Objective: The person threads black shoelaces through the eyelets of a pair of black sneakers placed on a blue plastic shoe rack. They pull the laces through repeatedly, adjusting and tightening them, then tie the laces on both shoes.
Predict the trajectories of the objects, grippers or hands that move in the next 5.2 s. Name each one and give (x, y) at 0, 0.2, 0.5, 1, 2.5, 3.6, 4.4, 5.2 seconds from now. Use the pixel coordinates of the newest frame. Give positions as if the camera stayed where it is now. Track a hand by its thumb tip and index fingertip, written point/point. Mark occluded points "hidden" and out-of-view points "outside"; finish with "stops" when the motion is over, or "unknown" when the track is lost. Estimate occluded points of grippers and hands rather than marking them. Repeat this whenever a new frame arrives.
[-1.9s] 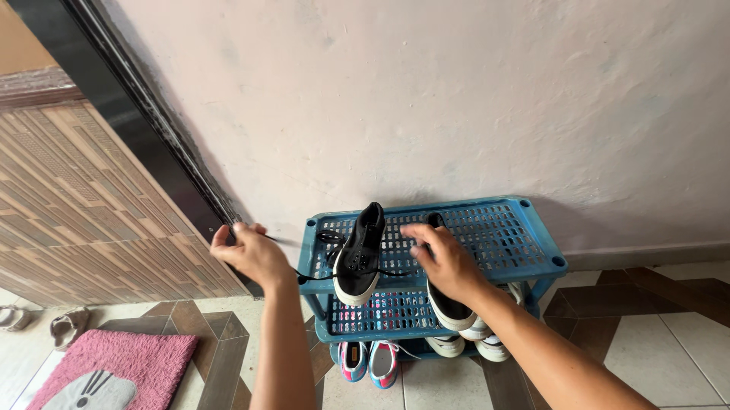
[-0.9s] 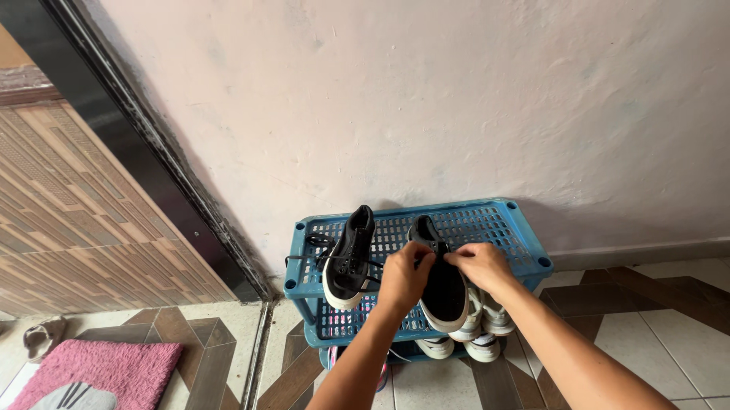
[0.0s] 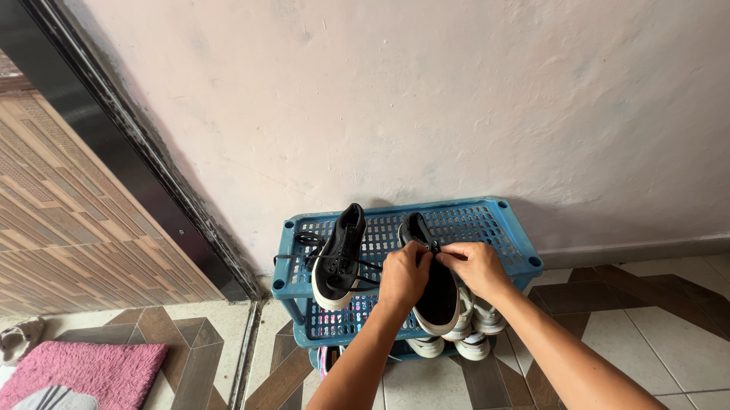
black shoelace: (432, 248) (433, 249) (433, 249) (432, 250) (433, 252) (447, 253) (438, 255) (430, 258)
left hand: (428, 253)/(424, 253) (429, 254)/(425, 253) (428, 254)/(424, 253) (429, 256)/(424, 254) (430, 259)/(427, 248) (411, 261)/(413, 250) (337, 221)/(338, 217) (193, 239)/(186, 235)
right hand: (441, 257)/(442, 248) (440, 256)/(441, 247) (441, 257)/(442, 251) (441, 263)/(437, 257) (444, 256)/(441, 255) (470, 243)/(471, 241) (579, 199)/(584, 218) (604, 269)/(618, 267)

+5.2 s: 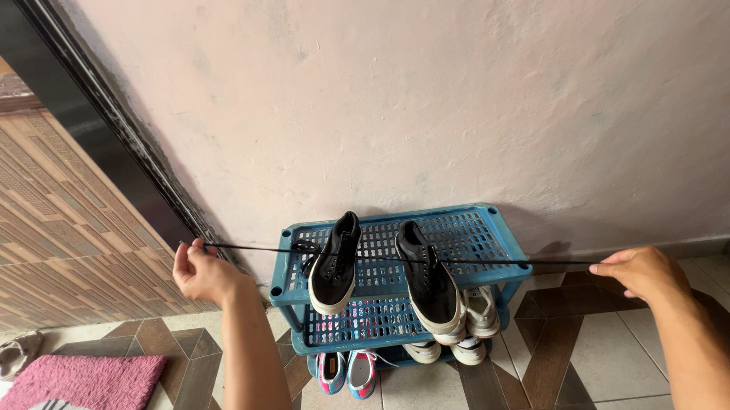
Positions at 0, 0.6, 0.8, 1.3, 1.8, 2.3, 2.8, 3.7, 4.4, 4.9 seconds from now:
black shoelace: (424, 261) (461, 259) (459, 264) (439, 262) (419, 258) (417, 258) (380, 250) (408, 232) (390, 260) (428, 252)
left hand: (197, 245)/(190, 241) (425, 251)/(413, 248) (434, 256)/(421, 253) (418, 258)/(415, 257) (414, 259)/(411, 258) (411, 259)/(412, 261) (247, 236)/(248, 232) (361, 224)/(370, 240) (229, 206)/(230, 195) (422, 247)/(418, 244)
right hand: (594, 270)/(608, 267) outside (704, 223)/(695, 225) (455, 257)/(453, 255) (427, 255)/(430, 252) (423, 259)/(423, 252) (436, 254)/(439, 237) (442, 238)/(439, 237) (442, 242)/(438, 247) (436, 255)/(439, 261)

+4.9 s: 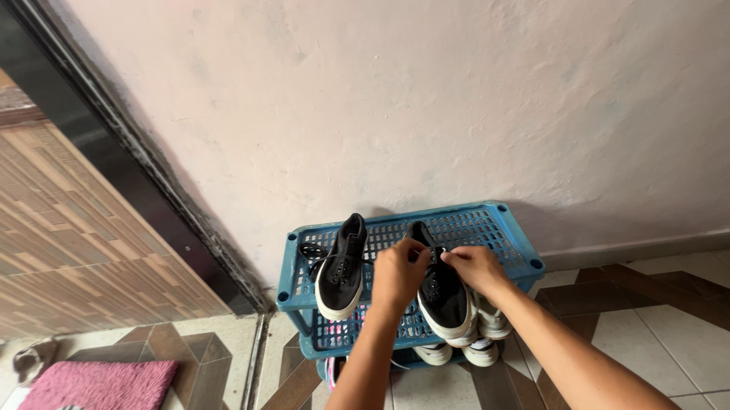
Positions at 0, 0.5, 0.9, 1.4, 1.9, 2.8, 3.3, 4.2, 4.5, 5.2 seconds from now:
black sneaker with white sole: (441, 284) (442, 283) (442, 283) (441, 284) (437, 285) (434, 287) (430, 285) (425, 285) stops
black shoelace: (433, 254) (438, 255) (438, 255) (437, 256) (434, 259) (488, 260) (489, 261) (422, 257) (409, 258) (405, 257)
left hand: (426, 249)/(422, 246) (434, 254)/(432, 256) (434, 256)/(433, 256) (436, 256)/(433, 259) (431, 258)/(430, 255) (427, 277)/(415, 259) (424, 280)/(420, 243) (411, 261)/(405, 257) (406, 263)/(399, 253) (401, 261)/(402, 255)
right hand: (442, 256)/(444, 262) (445, 257)/(441, 257) (446, 258)/(441, 260) (444, 257)/(441, 258) (442, 256)/(437, 262) (623, 200)/(622, 207) (718, 200)/(712, 197) (432, 247)/(436, 245) (416, 258)/(416, 254) (413, 262)/(412, 255)

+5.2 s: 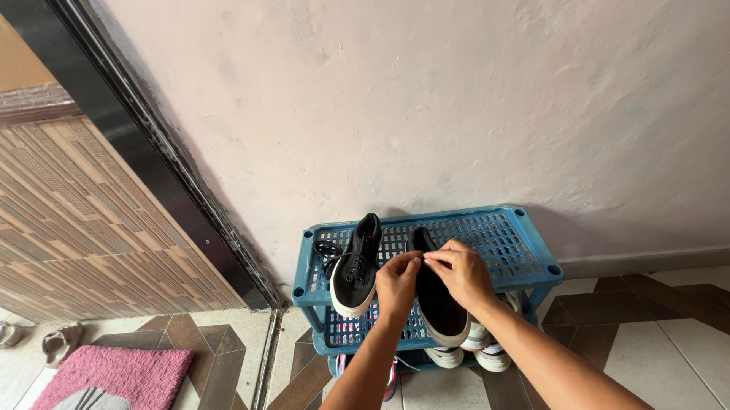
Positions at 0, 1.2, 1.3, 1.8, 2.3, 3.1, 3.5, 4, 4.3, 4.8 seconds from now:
black shoelace: (421, 257) (390, 266) (394, 269) (414, 238) (412, 256) (445, 255) (444, 253) (443, 254) (442, 254) (453, 243)
left hand: (417, 261)/(417, 255) (332, 235)/(316, 215) (358, 243)/(348, 223) (374, 227)/(384, 238) (297, 202)/(314, 221) (440, 253)/(439, 253) (439, 254)/(437, 255) (437, 255)/(435, 254) (438, 255)/(436, 255) (435, 260)/(430, 248)
right hand: (429, 263)/(428, 256) (421, 279)/(420, 268) (422, 276)/(422, 269) (446, 244)/(444, 243) (446, 252)/(443, 247) (448, 258)/(445, 258) (449, 257)/(445, 254) (448, 259)/(445, 254) (447, 258)/(445, 255) (490, 222)/(490, 227)

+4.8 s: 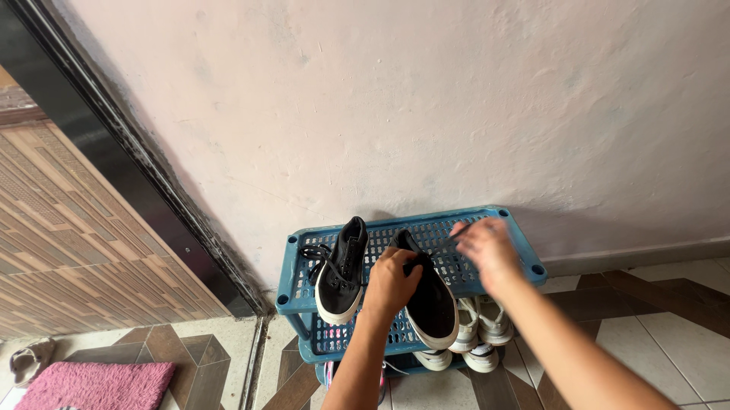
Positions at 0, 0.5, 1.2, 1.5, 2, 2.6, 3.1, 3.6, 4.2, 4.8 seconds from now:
black shoelace: (437, 247) (479, 254) (423, 262) (419, 257) (421, 246) (417, 253) stops
left hand: (419, 265)/(414, 253) (409, 271)/(412, 253) (407, 267)/(406, 249) (402, 270)/(399, 258) (412, 242)/(417, 241) (416, 256)/(408, 242) (419, 255)/(418, 250) (417, 253)/(415, 252) (383, 251)/(384, 252) (381, 251)/(378, 249)
right hand: (473, 226)/(473, 231) (590, 203)/(598, 200) (432, 256)/(434, 260) (434, 259)/(437, 265) (437, 242)/(429, 243) (425, 259)/(419, 253) (427, 261)/(424, 254) (425, 260)/(424, 257) (450, 253)/(446, 253) (458, 239)/(460, 243)

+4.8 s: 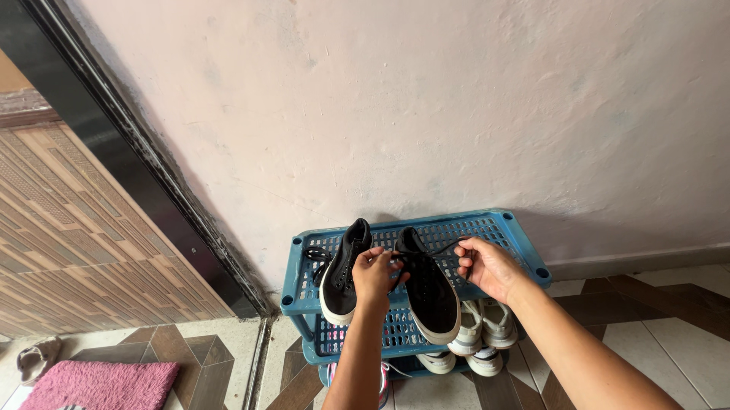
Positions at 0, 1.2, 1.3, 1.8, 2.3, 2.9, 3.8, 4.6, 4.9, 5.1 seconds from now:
black sneaker with white sole: (429, 286) (429, 286) (429, 286) (426, 291) (423, 283) (496, 250) (501, 257) stops
black sneaker with white sole: (343, 272) (343, 272) (343, 272) (349, 267) (350, 268) (377, 270) (406, 273) (417, 273) stops
black shoelace: (423, 255) (420, 257) (420, 257) (487, 236) stops
black shoelace: (317, 257) (317, 257) (317, 257) (317, 257) (317, 257) (317, 257) (317, 257) (414, 310) (422, 306) (420, 301)
left hand: (387, 253)/(383, 251) (372, 250)/(385, 252) (371, 252)/(384, 253) (380, 280)/(326, 243) (370, 282)/(330, 265) (401, 284)/(358, 273) (373, 298)/(350, 278) (400, 282)/(400, 280) (391, 269)/(397, 287) (363, 261)/(374, 274)
right hand: (463, 241)/(465, 245) (461, 246)/(463, 250) (462, 247)/(462, 250) (427, 311)/(452, 267) (419, 336)/(430, 280) (486, 294)/(509, 250) (410, 333)/(416, 294) (415, 307)/(428, 257) (432, 286)/(422, 281) (449, 268)/(439, 275)

